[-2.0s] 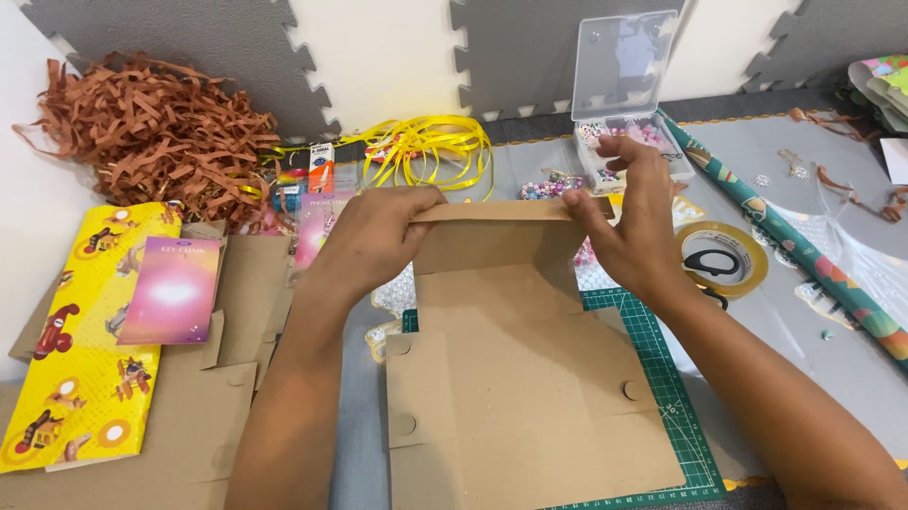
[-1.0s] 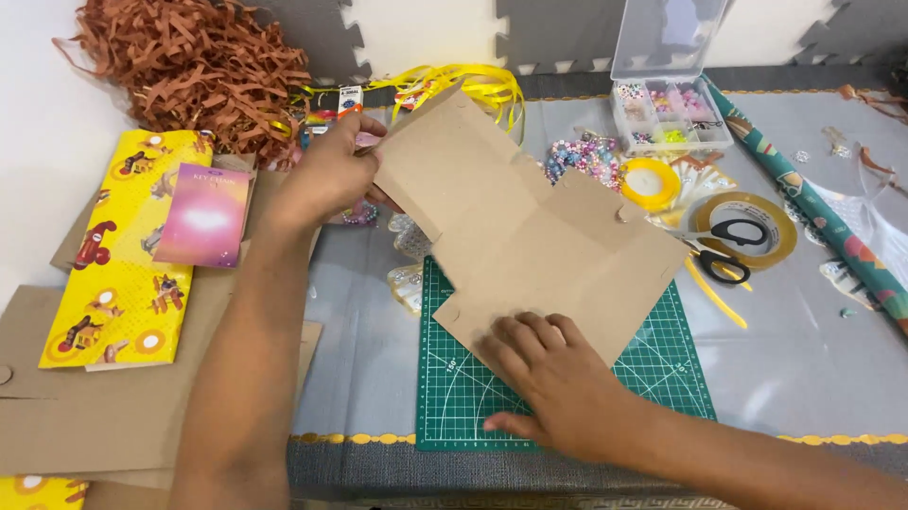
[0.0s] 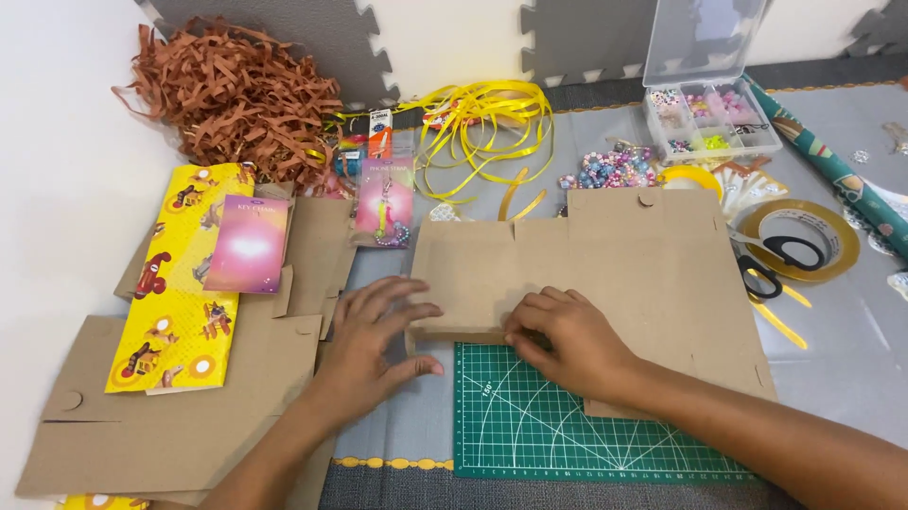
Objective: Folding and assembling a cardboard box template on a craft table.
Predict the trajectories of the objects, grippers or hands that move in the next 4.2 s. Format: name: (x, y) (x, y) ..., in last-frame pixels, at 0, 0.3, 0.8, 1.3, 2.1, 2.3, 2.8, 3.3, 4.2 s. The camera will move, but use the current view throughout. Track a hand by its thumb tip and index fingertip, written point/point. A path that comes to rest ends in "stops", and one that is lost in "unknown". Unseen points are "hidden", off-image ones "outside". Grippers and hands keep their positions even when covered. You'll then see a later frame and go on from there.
left hand: (445, 369)/(444, 314) (435, 380)/(425, 337) (417, 342)/(408, 334) (404, 329)/(403, 305) (432, 386)/(469, 333) (455, 389)/(469, 332) (449, 396)/(450, 332) (474, 363)/(446, 339) (525, 335)/(471, 324)
right hand: (515, 341)/(516, 341) (514, 334)/(514, 337) (511, 335)/(494, 326) (510, 329)/(504, 327) (488, 377)/(470, 331) (481, 370)/(471, 331) (499, 359)/(496, 335) (531, 328)/(529, 299) (538, 347)/(541, 320)

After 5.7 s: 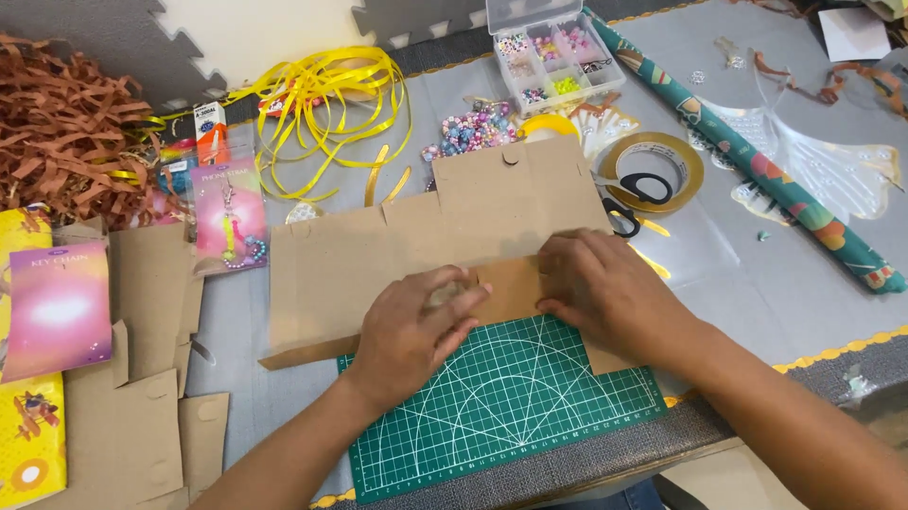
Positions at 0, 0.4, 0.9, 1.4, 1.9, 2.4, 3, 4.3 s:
brown cardboard box template: (454, 258) (451, 256) (453, 258) (414, 277) (412, 274) (412, 272) (407, 272) (426, 266)
left hand: (474, 318)/(483, 287) (476, 352)/(498, 310) (487, 341)/(502, 313) (492, 363)/(455, 342) (521, 405)/(531, 337) (527, 399)/(538, 320) (519, 397)/(537, 317) (257, 284)/(223, 244)
right hand: (542, 304)/(540, 257) (560, 333)/(518, 313) (582, 334)/(549, 317) (587, 388)/(573, 337) (573, 388)/(572, 349) (547, 278)/(538, 257) (563, 314)/(561, 315) (344, 269)/(334, 238)

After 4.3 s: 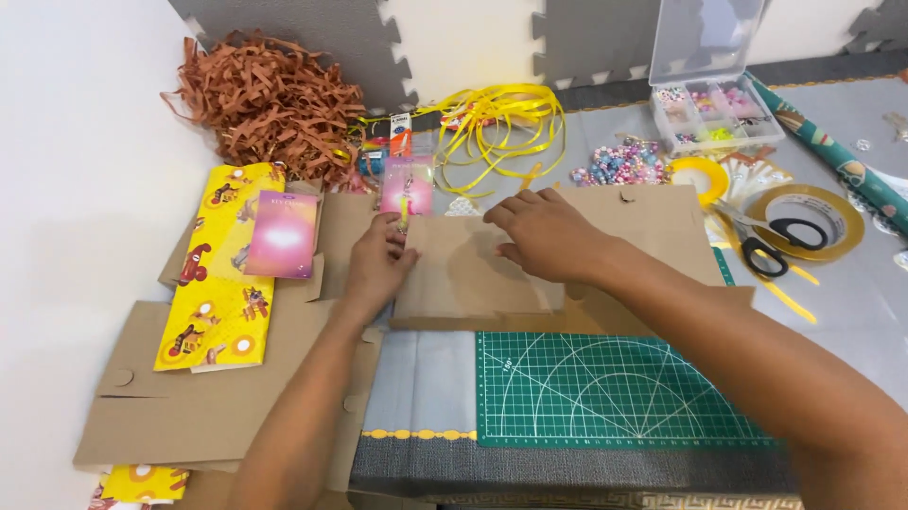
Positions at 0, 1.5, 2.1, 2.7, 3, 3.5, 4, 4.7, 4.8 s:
brown cardboard box template: (560, 266) (595, 276) (596, 279) (599, 283) (598, 285) (586, 277) (548, 278) (554, 308) (555, 307)
left hand: (413, 253)/(397, 216) (475, 301)/(470, 266) (456, 286)/(468, 263) (429, 243)/(440, 271) (444, 276)/(445, 278) (419, 249)/(440, 251) (338, 251)/(417, 228) (471, 209)/(463, 201) (455, 184)/(450, 170)
right hand: (499, 249)/(493, 224) (500, 275)/(481, 266) (523, 270)/(501, 268) (491, 273)/(499, 267) (484, 291)/(485, 269) (493, 235)/(489, 225) (514, 164)/(512, 164) (564, 163)/(563, 154) (561, 163)/(560, 157)

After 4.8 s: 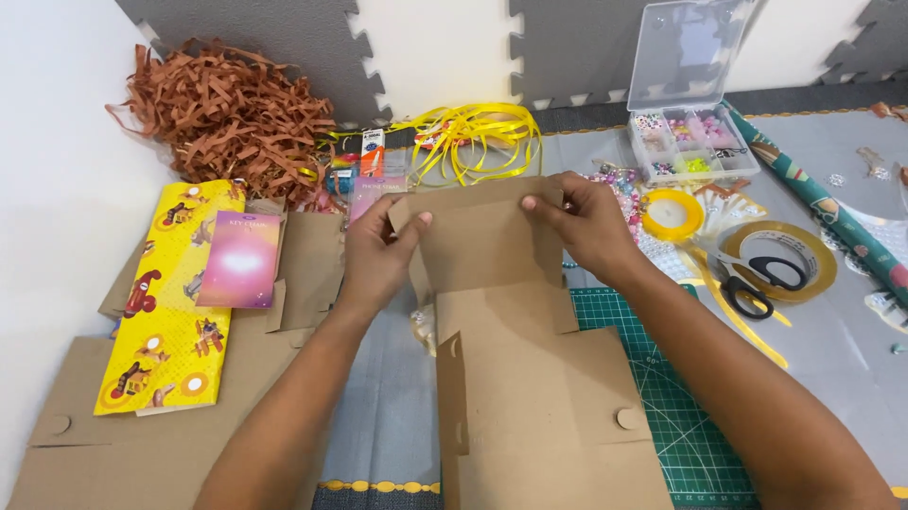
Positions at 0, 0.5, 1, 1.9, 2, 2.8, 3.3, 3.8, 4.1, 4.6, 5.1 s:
brown cardboard box template: (522, 351) (521, 358) (519, 362) (531, 366) (527, 366) (516, 352) (516, 344) (522, 323) (508, 315) (510, 317) (518, 311)
left hand: (419, 219)/(415, 204) (422, 231)/(424, 214) (447, 227)/(436, 220) (475, 244)/(472, 252) (465, 241)/(463, 250) (402, 198)/(385, 185) (431, 324)/(454, 253) (515, 381)/(499, 319) outside/(505, 379) outside/(490, 415) (444, 392)/(456, 361)
right hand: (528, 202)/(527, 194) (541, 208)/(529, 197) (514, 216)/(521, 221) (480, 249)/(495, 249) (489, 246)/(501, 233) (537, 197)/(542, 199) (616, 189)/(633, 185) (609, 347)/(575, 299) (591, 318)/(578, 314) (574, 327)/(572, 326) (598, 397)/(562, 348)

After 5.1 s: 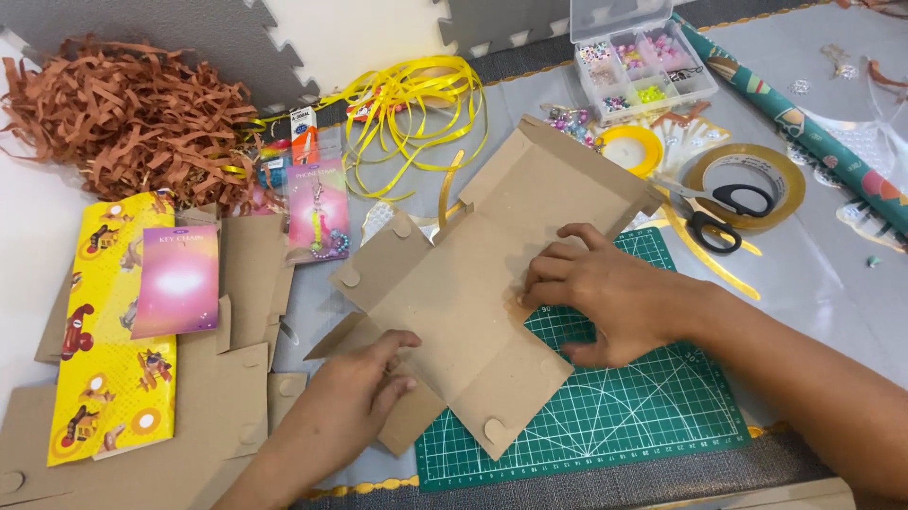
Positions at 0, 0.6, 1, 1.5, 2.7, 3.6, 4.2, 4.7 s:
brown cardboard box template: (475, 283) (475, 272) (475, 268) (476, 277) (493, 295) (498, 254) (413, 298) (421, 296)
left hand: (410, 380)/(419, 346) (405, 400)/(423, 385) (476, 429)/(467, 347) (451, 444)/(451, 343) (426, 425)/(409, 342) (397, 322)/(387, 329) (465, 382)/(464, 371) (465, 395)/(471, 387)
right hand: (569, 359)/(526, 315) (498, 331)/(519, 318) (503, 346)/(480, 333) (478, 362)/(486, 346) (564, 337)/(555, 313) (546, 341)/(540, 337) (543, 335)/(523, 291) (578, 237)/(565, 209)

